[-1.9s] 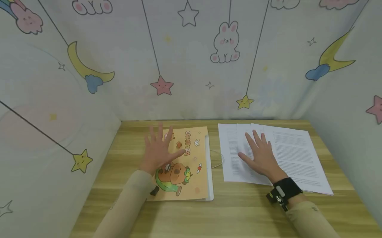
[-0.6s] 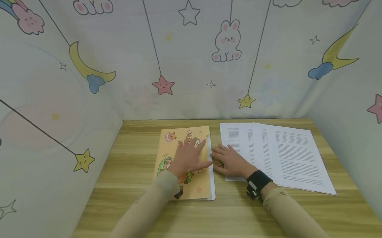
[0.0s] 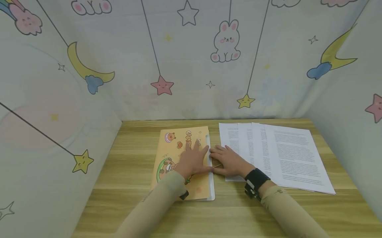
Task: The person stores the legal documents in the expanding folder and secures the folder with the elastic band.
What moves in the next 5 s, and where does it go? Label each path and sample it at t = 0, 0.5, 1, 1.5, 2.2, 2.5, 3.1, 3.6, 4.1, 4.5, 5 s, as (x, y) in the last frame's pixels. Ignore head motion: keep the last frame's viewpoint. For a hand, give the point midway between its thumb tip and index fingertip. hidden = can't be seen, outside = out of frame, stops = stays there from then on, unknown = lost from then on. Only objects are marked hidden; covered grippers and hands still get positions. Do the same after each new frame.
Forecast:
left hand: (208, 156) (210, 157) (212, 159) (211, 158) (207, 156) (206, 155) (203, 151) (200, 148) (196, 146) (193, 144) (183, 140)

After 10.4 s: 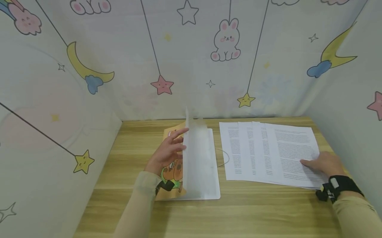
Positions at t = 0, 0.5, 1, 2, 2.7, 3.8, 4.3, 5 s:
white printed document sheet: (297, 155) (297, 155) (297, 155) hidden (296, 154) (279, 141) (265, 138) (244, 141)

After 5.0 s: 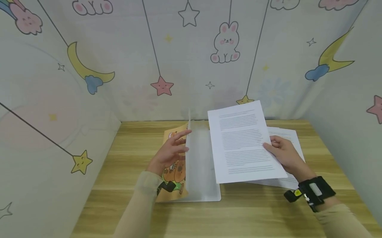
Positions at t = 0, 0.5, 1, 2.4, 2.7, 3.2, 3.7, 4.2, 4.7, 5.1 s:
white printed document sheet: (242, 143) (233, 146) (227, 151) (216, 151) (213, 152) (209, 152) (207, 152) (205, 152) stops
right hand: (258, 141) (249, 144) (242, 145) (232, 144) (230, 145) (225, 147) (222, 147) (218, 148) (219, 149) (214, 149)

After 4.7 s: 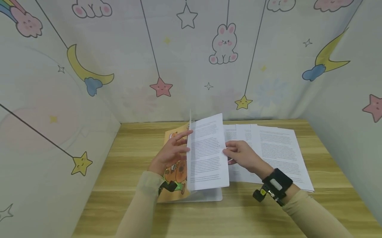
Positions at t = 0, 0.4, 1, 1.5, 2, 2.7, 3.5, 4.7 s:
white printed document sheet: (205, 153) (202, 153) (201, 154) (201, 154) (202, 154) (199, 154) stops
right hand: (218, 149) (214, 149) (210, 150) (212, 150) (212, 151) (207, 151) (202, 151) (198, 151)

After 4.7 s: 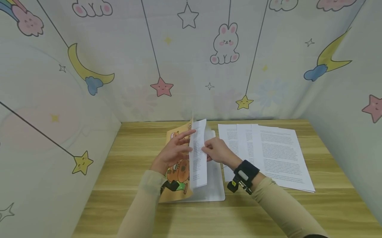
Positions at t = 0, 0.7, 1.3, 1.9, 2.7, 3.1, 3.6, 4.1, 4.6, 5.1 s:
right hand: (199, 151) (200, 149) (207, 146) (222, 144) (254, 147) (270, 151) (283, 155) (287, 159) stops

